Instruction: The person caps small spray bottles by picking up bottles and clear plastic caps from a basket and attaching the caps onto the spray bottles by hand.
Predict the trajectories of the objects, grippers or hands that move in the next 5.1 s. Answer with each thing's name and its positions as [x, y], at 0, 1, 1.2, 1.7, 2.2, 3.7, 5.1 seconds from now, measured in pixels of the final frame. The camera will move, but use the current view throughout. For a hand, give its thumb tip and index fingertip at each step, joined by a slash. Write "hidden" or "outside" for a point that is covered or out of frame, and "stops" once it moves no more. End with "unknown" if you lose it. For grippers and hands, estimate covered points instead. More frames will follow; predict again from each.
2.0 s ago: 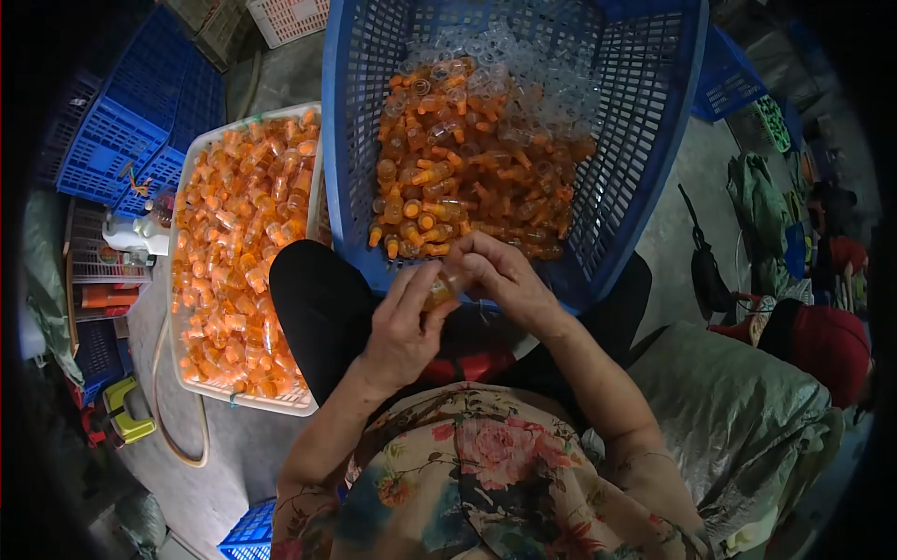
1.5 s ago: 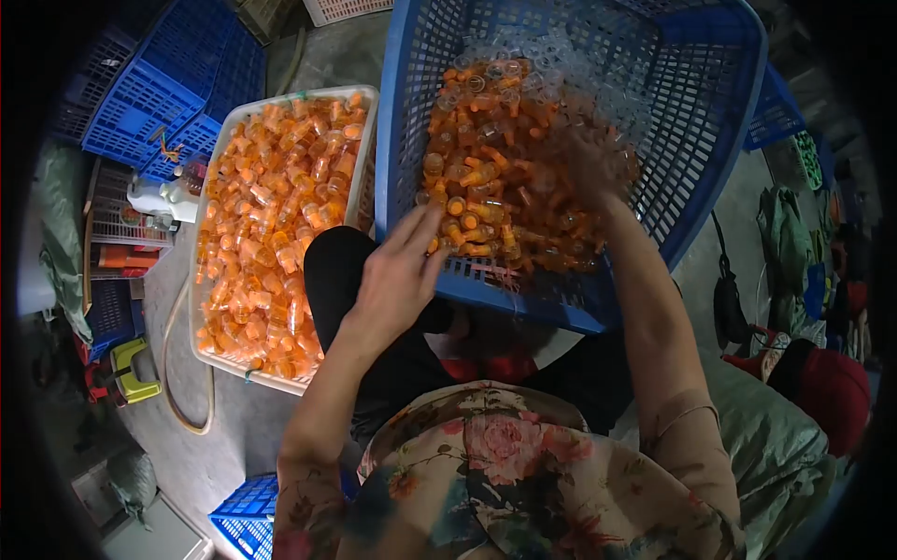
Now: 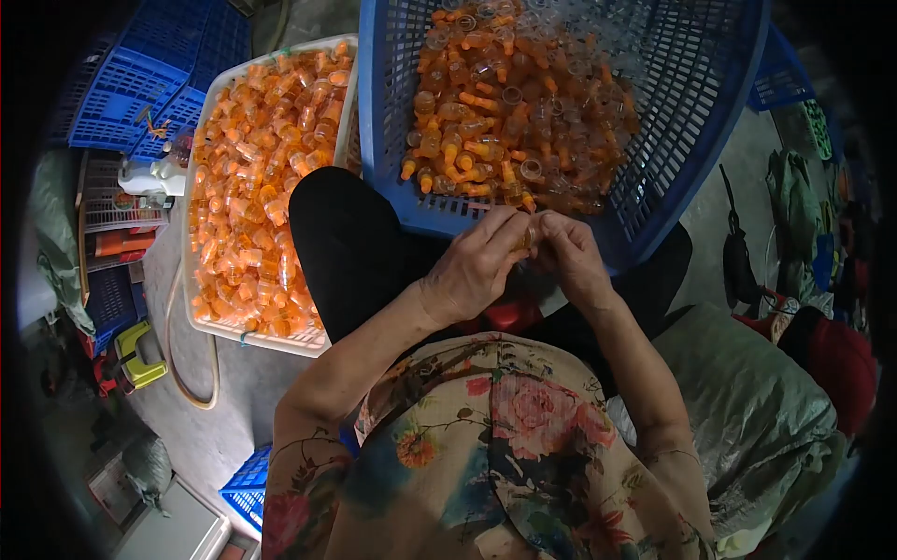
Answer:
small orange spray bottle: hidden [426, 108] [475, 181] [517, 252] hidden hidden hidden
clear plastic cap: hidden [549, 178] [557, 200] [536, 251] hidden hidden hidden
left hand: [520, 250]/[527, 216] [431, 139]/[416, 108] [477, 183]/[476, 174] [519, 232]/[533, 245] [302, 181]/[279, 138] [476, 228]/[482, 190] [470, 149]/[458, 138]
right hand: [541, 222]/[522, 229] [554, 189]/[558, 168] [562, 210]/[568, 178] [554, 267]/[537, 241] [545, 174]/[558, 147] [527, 216]/[526, 174] [581, 224]/[588, 205]

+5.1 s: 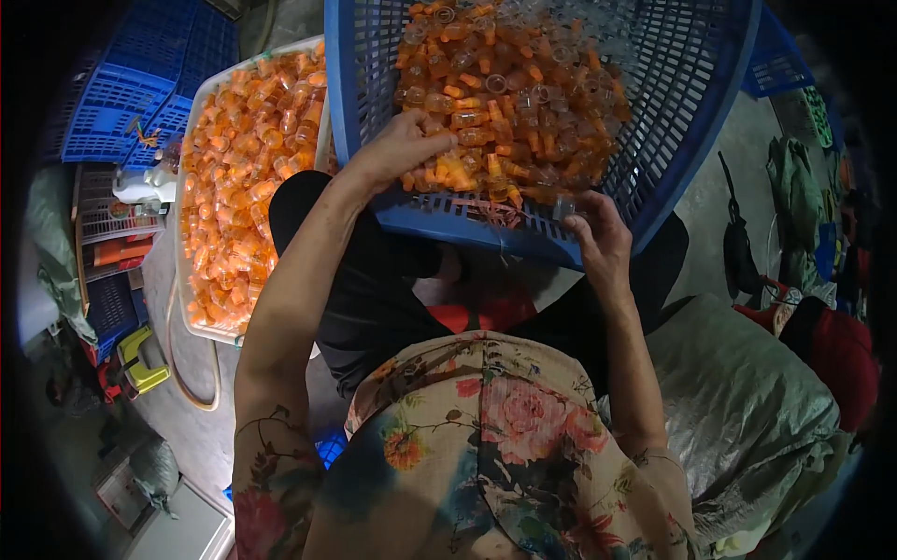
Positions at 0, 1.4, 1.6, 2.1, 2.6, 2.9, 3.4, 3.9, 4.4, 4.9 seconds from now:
small orange spray bottle: hidden hidden [507, 165] [527, 234] hidden hidden hidden hidden hidden hidden
clear plastic cap: hidden [568, 181] [581, 203] [542, 235] hidden hidden hidden hidden hidden hidden
small orange spray bottle: hidden hidden hidden hidden hidden hidden [485, 222] [506, 225] hidden hidden
clear plastic cap: hidden hidden hidden hidden hidden [503, 96] [511, 218] [519, 224] hidden hidden
left hand: [448, 144]/[436, 134] [505, 186]/[495, 165] [508, 186]/[506, 159] [529, 257]/[528, 230] [294, 194]/[294, 139] [419, 165]/[435, 145] [478, 209]/[496, 215] [492, 240]/[503, 203] [389, 156]/[413, 122] [482, 155]/[478, 127]
right hand: [566, 218]/[574, 198] [567, 188]/[568, 168] [583, 215]/[585, 190] [540, 245]/[535, 225] [518, 96]/[508, 66] [497, 106]/[502, 86] [519, 237]/[507, 201] [529, 202]/[507, 220] [545, 93]/[540, 75] [572, 181]/[571, 153]

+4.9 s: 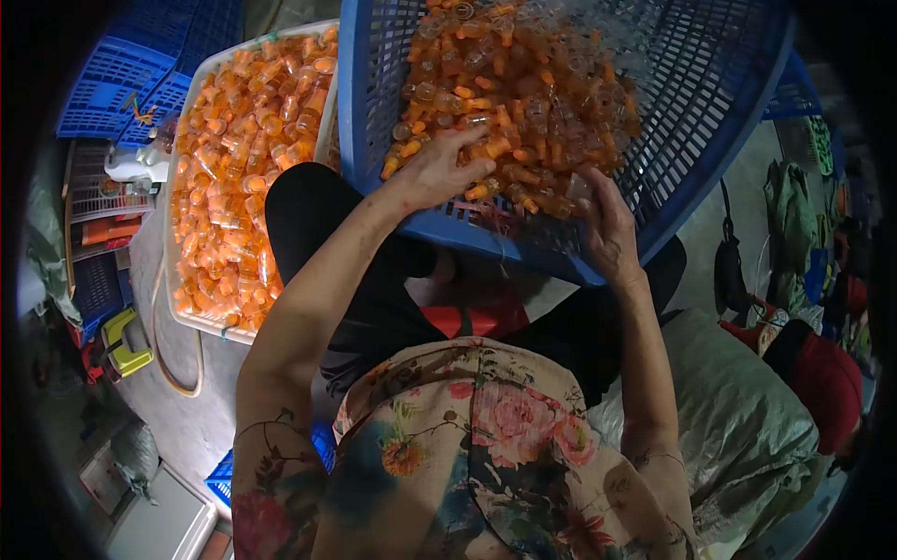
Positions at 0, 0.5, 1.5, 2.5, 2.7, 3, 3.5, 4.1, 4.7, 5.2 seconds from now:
small orange spray bottle: [485, 148] [511, 229] hidden hidden hidden hidden hidden hidden hidden hidden
clear plastic cap: [579, 188] [530, 228] hidden hidden hidden hidden hidden hidden hidden hidden
small orange spray bottle: hidden hidden hidden [527, 223] [497, 210] hidden hidden hidden hidden hidden
clear plastic cap: hidden hidden hidden [547, 224] [514, 214] hidden hidden hidden hidden hidden
small orange spray bottle: hidden hidden hidden hidden hidden hidden [476, 190] [515, 222] hidden hidden
clear plastic cap: hidden hidden hidden hidden hidden hidden [570, 193] [533, 221] hidden hidden
left hand: [492, 163]/[490, 133] [507, 211]/[518, 219] [481, 169]/[468, 119] [526, 240]/[536, 206] [468, 222]/[494, 196] [365, 182]/[359, 131] [473, 192]/[472, 179] [515, 238]/[519, 212] [433, 176]/[443, 156] [501, 208]/[508, 214]
right hand: [582, 198]/[584, 169] [543, 244]/[542, 206] [558, 108]/[560, 86] [546, 221]/[534, 215] [533, 199]/[506, 195] [573, 128]/[576, 107] [576, 202]/[575, 180] [543, 219]/[524, 212] [571, 150]/[583, 140] [540, 243]/[541, 205]

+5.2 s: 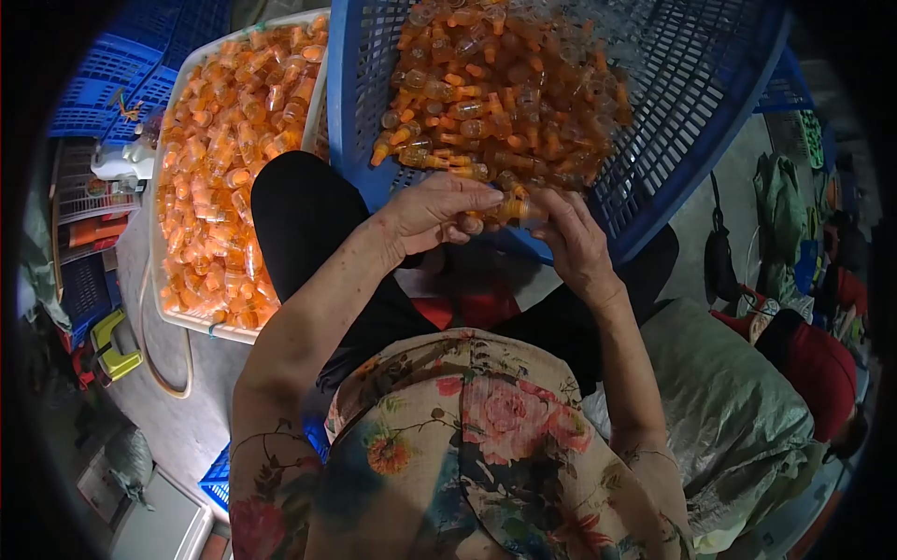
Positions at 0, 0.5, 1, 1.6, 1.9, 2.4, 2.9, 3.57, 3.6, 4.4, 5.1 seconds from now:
small orange spray bottle: hidden hidden hidden [495, 168] [508, 210] [517, 219] hidden hidden hidden hidden hidden
clear plastic cap: hidden hidden hidden [545, 205] [542, 215] [537, 222] hidden hidden hidden hidden hidden
left hand: [495, 193]/[501, 199] [478, 233]/[508, 206] [460, 171]/[477, 147] [500, 180]/[503, 148] [506, 191]/[511, 190] [520, 229]/[525, 201] [388, 176]/[388, 131] [481, 169]/[487, 173] [481, 171]/[486, 176] [274, 155]/[228, 102] [428, 105]/[420, 70]
right hand: [535, 229]/[536, 189] [517, 217]/[489, 208] [582, 176]/[585, 159] [549, 217]/[549, 192] [550, 228]/[555, 197] [541, 226]/[531, 212] [524, 89]/[543, 80] [523, 191]/[524, 160] [523, 190]/[523, 159] [410, 73]/[411, 43] [479, 61]/[469, 47]

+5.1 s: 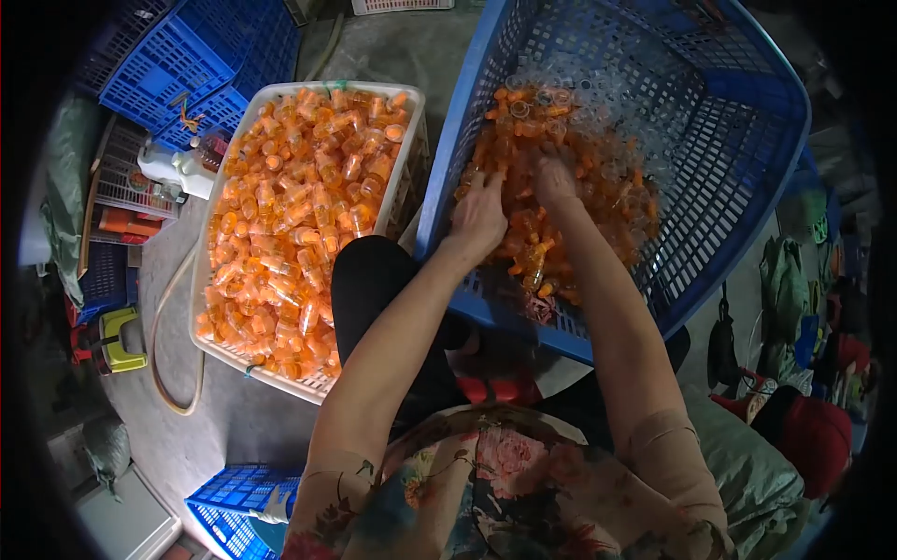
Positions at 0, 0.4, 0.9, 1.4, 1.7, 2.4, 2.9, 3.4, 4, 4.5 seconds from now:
small orange spray bottle: hidden hidden [514, 250] [531, 310] [541, 329] hidden hidden hidden hidden hidden
clear plastic cap: hidden hidden [556, 274] [571, 313] [560, 331] hidden hidden hidden hidden hidden
small orange spray bottle: hidden hidden hidden hidden hidden hidden [520, 229] [558, 307] hidden hidden
clear plastic cap: hidden hidden hidden hidden hidden hidden [600, 276] [581, 313] hidden hidden
left hand: [498, 211]/[493, 176] [519, 185]/[502, 156] [520, 254]/[506, 238] [515, 291]/[526, 303] [543, 319]/[554, 324] [463, 260]/[475, 217] [515, 218]/[513, 194] [565, 323]/[568, 304] [461, 252]/[484, 204] [530, 246]/[527, 223]
right hand: [539, 170]/[532, 155] [525, 194]/[521, 174] [565, 281]/[571, 247] [571, 329]/[574, 298] [560, 341]/[561, 317] [538, 211]/[532, 187] [596, 275]/[599, 259] [574, 323]/[579, 301] [625, 235]/[637, 215] [604, 298]/[614, 275]

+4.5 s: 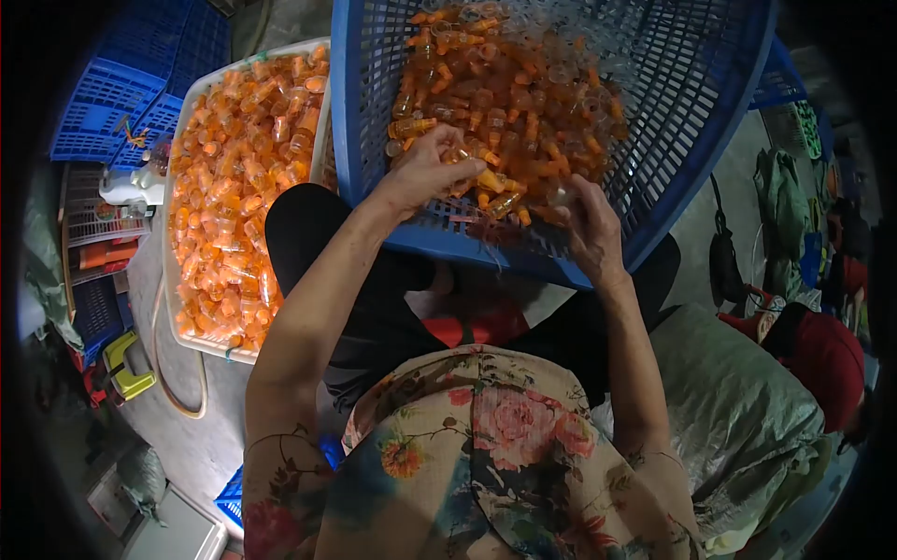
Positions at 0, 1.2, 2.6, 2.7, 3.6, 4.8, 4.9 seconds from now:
left hand: [467, 161]/[462, 138] [429, 165]/[458, 130] [342, 163]/[327, 111] [455, 176]/[466, 139] [510, 204]/[521, 216] [524, 168]/[542, 145] [525, 171]/[539, 149]
right hand: [565, 205]/[571, 177] [568, 136]/[576, 128] [594, 123]/[601, 114] [591, 129]/[594, 120] [558, 231]/[541, 209] [574, 139]/[589, 123] [576, 145]/[593, 130]

